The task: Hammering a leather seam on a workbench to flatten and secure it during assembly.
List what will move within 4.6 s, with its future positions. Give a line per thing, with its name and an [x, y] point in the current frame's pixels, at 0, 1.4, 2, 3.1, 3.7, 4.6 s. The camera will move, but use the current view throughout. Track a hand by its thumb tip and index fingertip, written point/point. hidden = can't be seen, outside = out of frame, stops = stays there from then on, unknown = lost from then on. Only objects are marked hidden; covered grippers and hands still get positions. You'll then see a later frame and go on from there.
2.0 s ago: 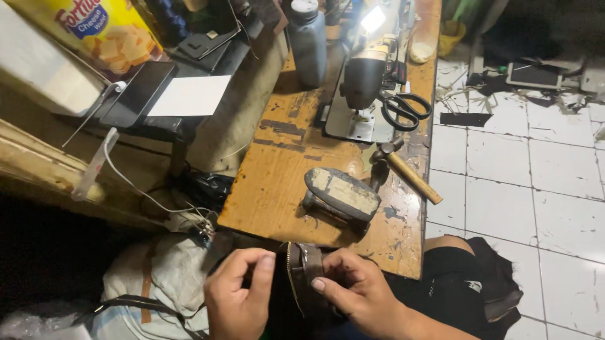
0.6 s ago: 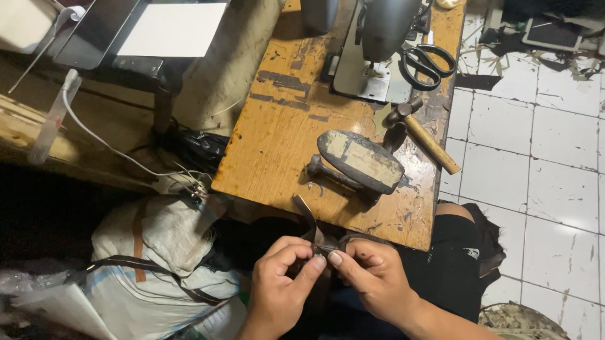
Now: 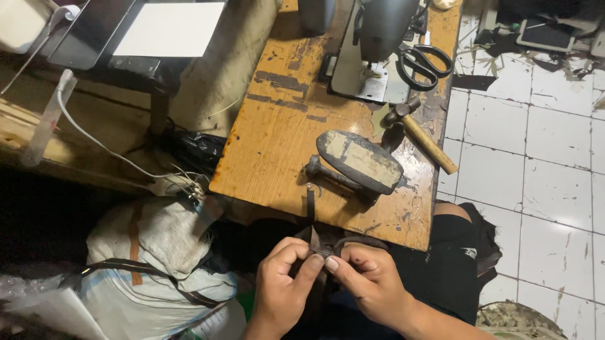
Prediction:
brown leather zippered bag piece with lining: [321, 263] [319, 264] [303, 309] [332, 309] [346, 312] [316, 307]
left hand: [308, 255]/[313, 267] [302, 272]/[302, 285] outside [316, 314]/[312, 290] [332, 294]/[323, 300] [337, 327]/[324, 304]
right hand: [329, 259]/[344, 281] [319, 286]/[340, 299] [333, 260]/[321, 217] [343, 274]/[326, 263] [356, 272]/[339, 260] [336, 320]/[333, 299]

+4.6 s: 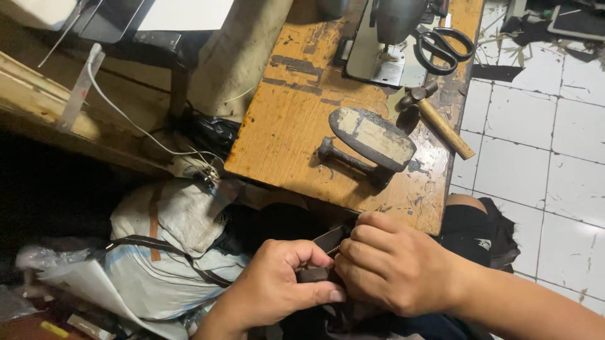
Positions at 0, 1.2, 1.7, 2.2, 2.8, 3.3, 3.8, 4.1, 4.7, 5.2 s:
brown leather zippered bag piece with lining: [323, 274] [285, 269] [229, 278] [338, 252] [408, 186] [393, 178] [390, 181] [393, 178] [421, 171] [417, 177]
ball-peen hammer with wooden handle: [437, 120] [437, 120] [437, 120] [437, 120] [437, 120] [437, 120] [437, 120] [437, 120] [435, 109] [471, 103]
left hand: [343, 296]/[332, 275] [247, 293]/[244, 299] [177, 307]/[173, 328] [233, 290]/[248, 289] [344, 200]/[340, 186] [312, 185]/[303, 193] [328, 184]/[326, 183] [356, 175]/[348, 157] [367, 154]/[359, 146] [375, 155]/[365, 144]
right hand: [342, 282]/[340, 265] [309, 250]/[314, 246] [256, 261]/[252, 238] [431, 237]/[412, 235] [455, 88]/[459, 90] [436, 93]/[437, 97] [432, 105]/[437, 111] [430, 105]/[432, 109] [446, 112]/[462, 120] [468, 115]/[471, 120]

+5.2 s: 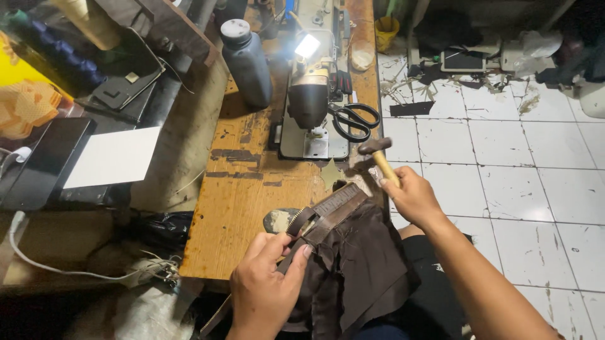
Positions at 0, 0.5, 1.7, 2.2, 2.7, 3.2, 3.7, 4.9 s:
brown leather zippered bag piece with lining: [345, 263] [348, 268] [336, 240] [328, 240] [326, 235] [330, 239] stops
ball-peen hammer with wooden handle: [385, 167] [331, 171] [360, 222] [341, 231] [338, 225] [336, 232] stops
left hand: [306, 250]/[296, 242] [306, 251]/[296, 244] [310, 240]/[304, 227] [307, 238]/[301, 229] [309, 237]/[300, 229] [310, 237]/[302, 230] [304, 243]/[298, 234] [298, 249]/[300, 234]
right hand: [384, 180]/[388, 182] [327, 200]/[336, 193] [378, 255]/[374, 212] [366, 263]/[359, 226] [362, 256]/[358, 221] [359, 262]/[353, 226] stops

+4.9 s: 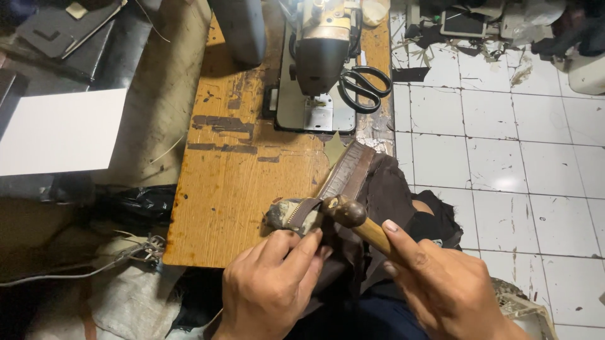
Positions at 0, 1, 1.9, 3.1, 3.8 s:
brown leather zippered bag piece with lining: [359, 241] [361, 224] [362, 219] [360, 221] [357, 222]
ball-peen hammer with wooden handle: [372, 233] [367, 246] [365, 243] [362, 248] [359, 254]
left hand: [316, 250]/[319, 233] [325, 249]/[316, 234] [325, 247]/[317, 238] [325, 249]/[315, 240] [318, 252]/[310, 245]
right hand: [391, 266]/[391, 227] [387, 273]/[384, 237] [387, 269]/[382, 234] [384, 275]/[377, 239] [377, 274]/[376, 245]

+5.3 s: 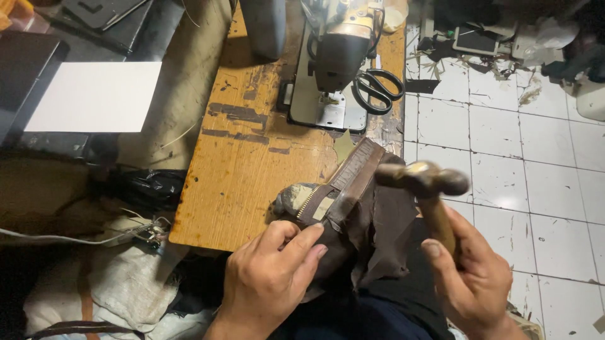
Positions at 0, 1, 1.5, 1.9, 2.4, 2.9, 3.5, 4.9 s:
brown leather zippered bag piece with lining: [359, 227] [365, 224] [365, 231] [362, 226] [362, 227] [362, 230] [359, 237] [355, 241]
ball-peen hammer with wooden handle: [435, 212] [406, 101] [390, 134] [378, 199] [371, 207] [373, 211] [371, 223] [403, 172]
left hand: [319, 246]/[319, 228] [338, 223]/[333, 198] [337, 223]/[330, 204] [337, 219]/[329, 202] [338, 218]/[327, 206] [333, 226]/[325, 209] [330, 233]/[322, 218] [338, 270]/[325, 224]
right hand: [430, 245]/[447, 208] [365, 145]/[387, 129] [388, 170]/[389, 152] [400, 228]/[400, 197] [388, 235]/[390, 204] [389, 239]/[392, 209] [388, 247]/[392, 218] [383, 217]/[392, 203]

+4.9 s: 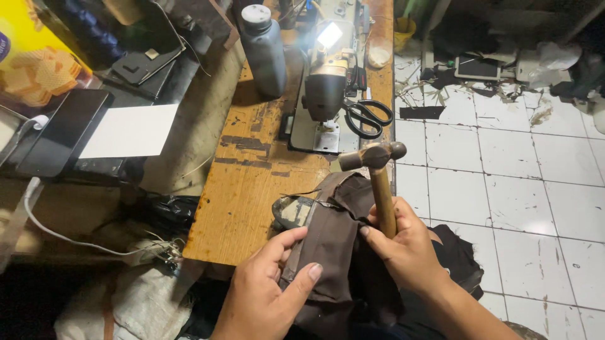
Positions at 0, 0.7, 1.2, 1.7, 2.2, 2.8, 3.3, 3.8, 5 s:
brown leather zippered bag piece with lining: [336, 247] [349, 241] [346, 239] [360, 241] [351, 259] [344, 257] [339, 245] [336, 241] [333, 246]
ball-peen hammer with wooden handle: [380, 187] [380, 158] [356, 147] [384, 149] [381, 178] [367, 211] [362, 207] [352, 213] [350, 222]
left hand: [315, 269]/[307, 231] [315, 241]/[308, 211] [311, 238]/[307, 213] [315, 241]/[308, 212] [313, 240]/[313, 216] [312, 242]/[313, 220] [314, 235]/[312, 214] [313, 233]/[310, 213] [309, 242]/[304, 224]
right hand: [365, 229]/[373, 216] [369, 196]/[378, 184] [352, 179]/[352, 164] [386, 185]/[398, 174] [376, 206]/[388, 201] [384, 247]/[382, 208] [378, 241]/[380, 205] [365, 242]/[365, 206] [364, 250]/[366, 217]

